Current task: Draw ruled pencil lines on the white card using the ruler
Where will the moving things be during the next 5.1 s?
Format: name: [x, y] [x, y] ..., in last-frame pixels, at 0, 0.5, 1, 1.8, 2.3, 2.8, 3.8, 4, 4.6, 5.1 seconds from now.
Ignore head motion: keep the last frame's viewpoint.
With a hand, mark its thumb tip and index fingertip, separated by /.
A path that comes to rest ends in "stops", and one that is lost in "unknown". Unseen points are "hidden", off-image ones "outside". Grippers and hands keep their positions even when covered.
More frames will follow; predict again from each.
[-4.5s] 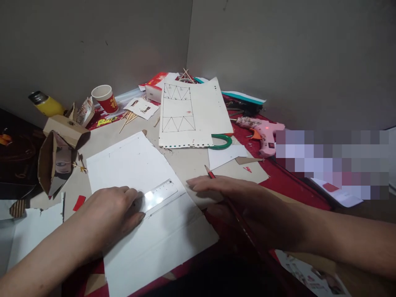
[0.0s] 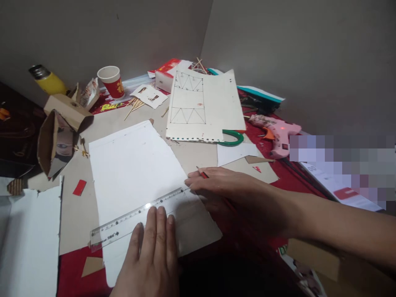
clear plastic ruler: [142, 217] [141, 219] [141, 218] [140, 217] [140, 217] [135, 223] [136, 221] [136, 222] [140, 220] [138, 219]
red and black pencil: [238, 216] [241, 219] [209, 154] [216, 151] [219, 156] [176, 174] [161, 177] [156, 177] [189, 139] [243, 184]
left hand: [179, 256]/[172, 220] [170, 251]/[168, 220] [170, 249]/[169, 221] unknown
right hand: [203, 207]/[197, 206] [204, 201]/[182, 190] [159, 166]/[153, 177] [183, 178]/[186, 176] [187, 182]/[188, 180] [149, 204]/[148, 206] [136, 204]/[137, 204] [132, 205]/[134, 203] [154, 165]/[161, 166] [191, 184]/[180, 184]

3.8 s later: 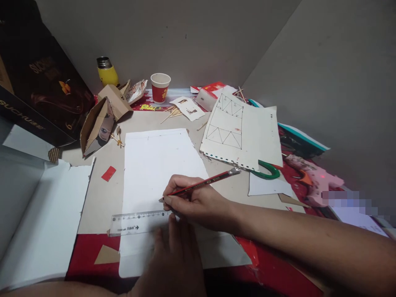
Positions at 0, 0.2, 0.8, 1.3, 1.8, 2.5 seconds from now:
red and black pencil: [199, 185] [196, 183] [253, 157] [304, 220] [258, 256] [284, 182]
left hand: [194, 256]/[194, 229] [194, 256]/[193, 230] [193, 256]/[191, 229] [188, 253]/[191, 228] [183, 253]/[191, 228] [175, 243]/[191, 223]
right hand: [167, 203]/[168, 203] [164, 203]/[166, 202] [203, 171]/[208, 174] [235, 202]/[219, 198] [223, 222]/[204, 216] [230, 188]/[224, 196]

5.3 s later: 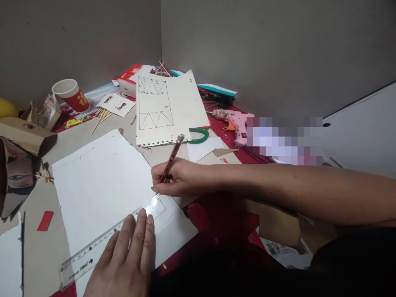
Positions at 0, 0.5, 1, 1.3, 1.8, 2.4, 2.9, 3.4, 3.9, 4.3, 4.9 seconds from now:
clear plastic ruler: hidden hidden [115, 239] [117, 240] [119, 243] [122, 240] [125, 238] [119, 241] [124, 240] stops
red and black pencil: [170, 163] [172, 162] [173, 158] [162, 168] [133, 183] [122, 193] [109, 203] [117, 189] [114, 191] [116, 191] [115, 196]
right hand: [156, 190]/[165, 192] [156, 189]/[164, 191] [154, 189]/[160, 190] [132, 204]/[137, 202] [111, 218]/[118, 215] [100, 226]/[107, 226] [88, 239]/[97, 236] [100, 222]/[108, 219] [103, 227]/[109, 223] [106, 227]/[111, 223] [109, 230]/[111, 228]

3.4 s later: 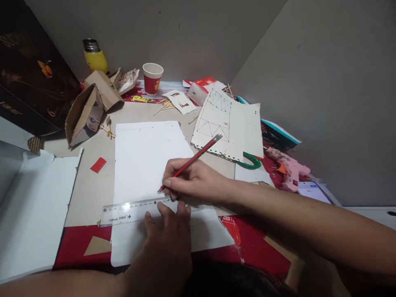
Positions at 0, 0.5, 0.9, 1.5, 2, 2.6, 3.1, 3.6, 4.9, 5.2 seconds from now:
white card sheet: [158, 180] [158, 180] [158, 180] [158, 180] [158, 180] [158, 180] [158, 180] [158, 180] [153, 188] [156, 187]
clear plastic ruler: [150, 209] [151, 210] [149, 211] [149, 212] [149, 212] [149, 212] [152, 206] [157, 206] [205, 164] [190, 157]
red and black pencil: [189, 163] [178, 165] [178, 165] [176, 169] [176, 168] [176, 168] [297, 198] [274, 251] [228, 139] [205, 137]
left hand: [181, 236]/[188, 211] [186, 238]/[190, 214] [185, 235]/[189, 213] [184, 235]/[188, 214] [183, 236]/[189, 213] [183, 232]/[190, 213] [164, 234]/[165, 210] [148, 212]/[147, 207] [161, 117]/[157, 119] [169, 121]/[164, 119]
right hand: [162, 183]/[168, 184] [155, 189]/[162, 188] [157, 191]/[162, 190] [159, 194]/[163, 193] [156, 192]/[162, 193] [156, 191]/[160, 192] [220, 173]/[210, 174] [237, 229]/[221, 210] [200, 140]/[202, 140] [189, 139]/[190, 136]

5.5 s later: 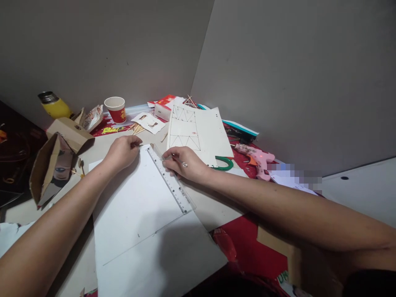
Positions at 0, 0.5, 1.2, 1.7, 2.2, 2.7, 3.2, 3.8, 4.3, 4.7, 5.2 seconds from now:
white card sheet: [146, 216] [145, 218] [146, 218] [146, 218] [146, 217] [148, 217] [153, 217] stops
clear plastic ruler: [167, 178] [169, 179] [168, 178] [169, 178] [168, 179] [169, 181] [159, 191] [150, 192] [144, 195] [136, 199] [134, 200]
red and black pencil: [177, 160] [180, 163] [179, 164] [178, 164] [178, 165] [179, 164] [173, 169] [160, 172] [158, 175] [145, 176] [141, 176]
left hand: [145, 146]/[141, 145] [140, 150]/[145, 146] [143, 150]/[145, 148] [146, 150]/[145, 148] [145, 150]/[145, 148] [122, 159]/[123, 156] [119, 162]/[119, 160] stops
right hand: [163, 164]/[163, 161] [164, 165]/[164, 162] [165, 164]/[164, 163] [164, 164]/[165, 163] [164, 164]/[165, 163] [163, 165]/[164, 164] [149, 171]/[150, 168] [140, 174]/[142, 171] [135, 177]/[137, 173] [128, 180]/[129, 176] [128, 182]/[128, 177]

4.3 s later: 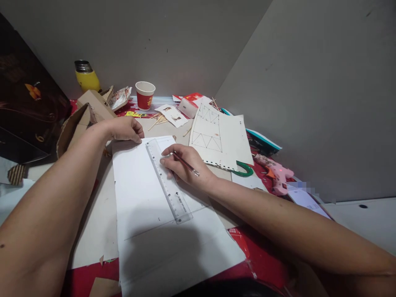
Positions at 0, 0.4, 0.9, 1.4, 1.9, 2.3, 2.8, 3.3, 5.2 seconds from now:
white card sheet: [163, 206] [162, 206] [163, 208] [161, 206] [161, 201] [167, 195] [211, 151] [181, 213] [167, 247]
clear plastic ruler: [167, 180] [158, 183] [155, 183] [171, 178] [245, 186] [269, 203] outside outside [218, 226]
red and black pencil: [185, 163] [171, 162] [166, 161] [196, 153] [293, 171] [321, 194] outside hidden [227, 197]
left hand: [142, 144]/[142, 142] [142, 142]/[142, 141] [141, 143]/[141, 141] [140, 141]/[142, 140] [143, 134]/[141, 134] [143, 126]/[141, 129] [137, 79]/[135, 84] [132, 104]/[127, 106] unknown
right hand: [161, 161]/[163, 158] [153, 163]/[154, 159] [152, 165]/[153, 159] [167, 152]/[169, 148] [241, 159]/[238, 149] [270, 170]/[253, 158] outside outside [221, 195]/[207, 166]

